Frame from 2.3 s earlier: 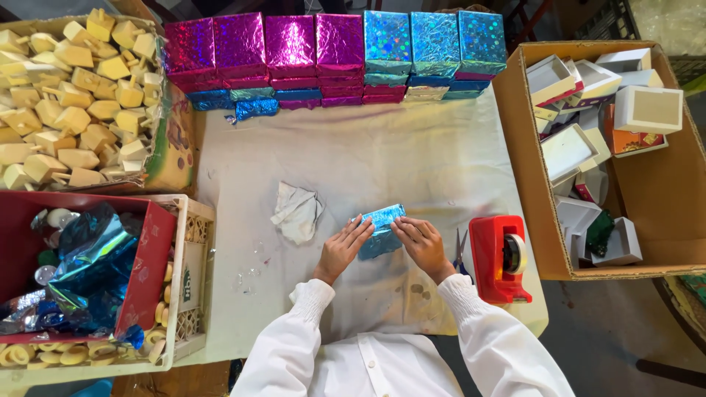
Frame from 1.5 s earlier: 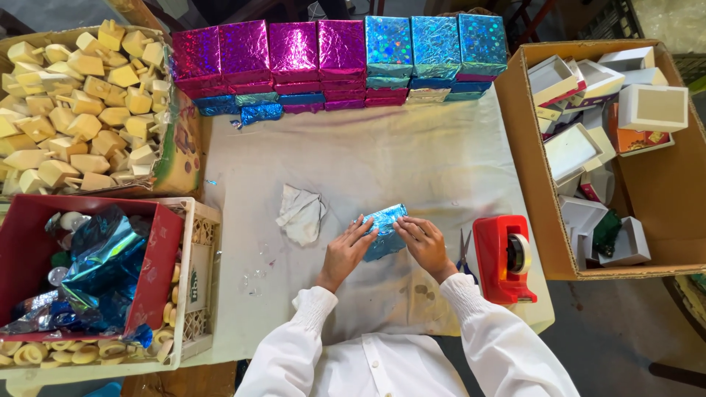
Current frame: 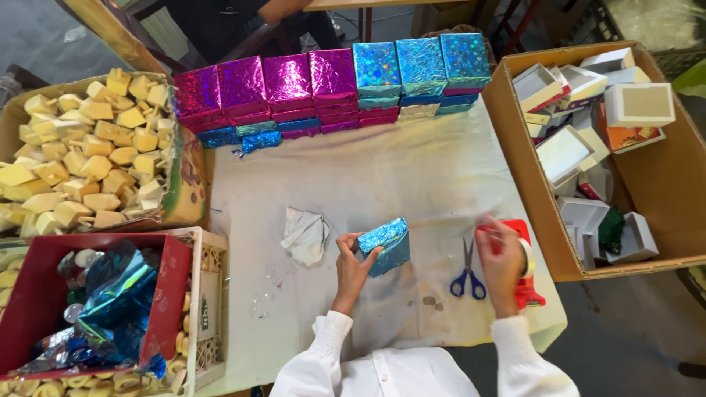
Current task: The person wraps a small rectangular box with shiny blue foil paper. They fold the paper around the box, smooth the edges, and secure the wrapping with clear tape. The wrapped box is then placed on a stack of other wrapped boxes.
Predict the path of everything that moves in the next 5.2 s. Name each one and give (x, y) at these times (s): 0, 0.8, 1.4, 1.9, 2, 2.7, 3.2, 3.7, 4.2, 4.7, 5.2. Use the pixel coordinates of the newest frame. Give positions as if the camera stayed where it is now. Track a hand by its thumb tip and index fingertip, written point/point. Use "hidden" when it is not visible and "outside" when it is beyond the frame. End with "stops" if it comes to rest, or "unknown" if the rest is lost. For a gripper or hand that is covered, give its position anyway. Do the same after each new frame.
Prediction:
small box wrapped in blue foil: (385, 245) (392, 227) (395, 226) (397, 227) (398, 227) (396, 227) (392, 229) (389, 230) (387, 228) (389, 229) (380, 228)
strip of clear tape: hidden hidden (535, 292) (551, 302) (553, 305) (552, 321) (502, 376) (436, 274) (425, 254) (407, 244) (388, 216)
left hand: (380, 247)/(355, 235) (391, 235)/(364, 223) (392, 234)/(368, 221) (395, 235)/(371, 222) (395, 235)/(371, 222) (394, 238)/(370, 224) (388, 237)/(364, 224) stops
right hand: (479, 233)/(490, 219) (542, 289)/(540, 289) (543, 295)/(554, 295) (547, 302)/(566, 298) (545, 304)/(564, 302) (541, 316)/(565, 313) (489, 375)/(493, 369) (425, 281)/(434, 265) (414, 258)/(429, 246) (405, 252)/(415, 238) (389, 228)/(385, 205)

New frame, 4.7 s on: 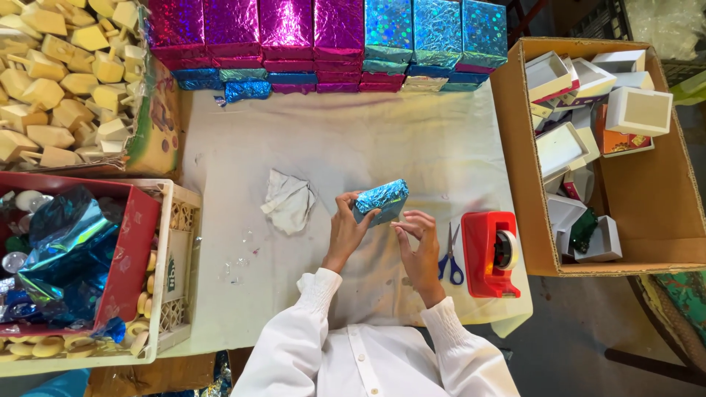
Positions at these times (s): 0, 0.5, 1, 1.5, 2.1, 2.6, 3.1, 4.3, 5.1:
strip of clear tape: (402, 222) (386, 190) hidden hidden hidden hidden hidden hidden hidden
left hand: (378, 210)/(354, 197) (376, 208)/(352, 196) (376, 208)/(352, 196) (382, 213)/(356, 184) (380, 216)/(357, 191) (380, 179)/(379, 176) (382, 181)/(378, 177) (388, 182)/(384, 176) (384, 179)/(379, 172)
right hand: (397, 230)/(411, 217) (384, 203)/(386, 179) (384, 207)/(366, 178) (387, 211)/(358, 170) (386, 213)/(364, 174) (392, 218)/(371, 158) (390, 217)/(372, 158) (388, 217)/(376, 156) (386, 218)/(384, 154)

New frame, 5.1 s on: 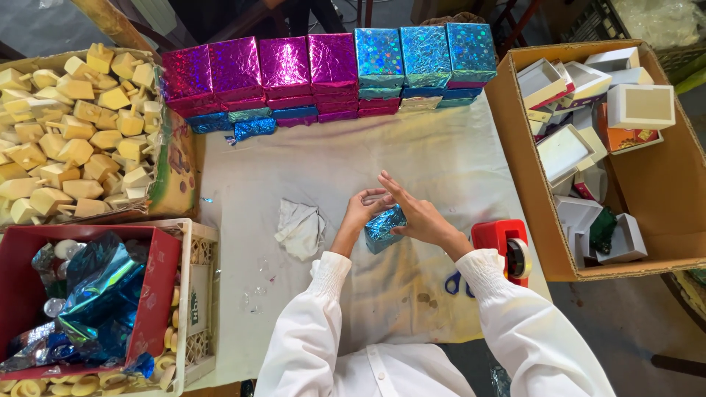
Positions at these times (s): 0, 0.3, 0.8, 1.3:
left hand: (388, 198)/(384, 191) (387, 197)/(376, 194) (382, 197)/(373, 193) (379, 194)/(364, 190)

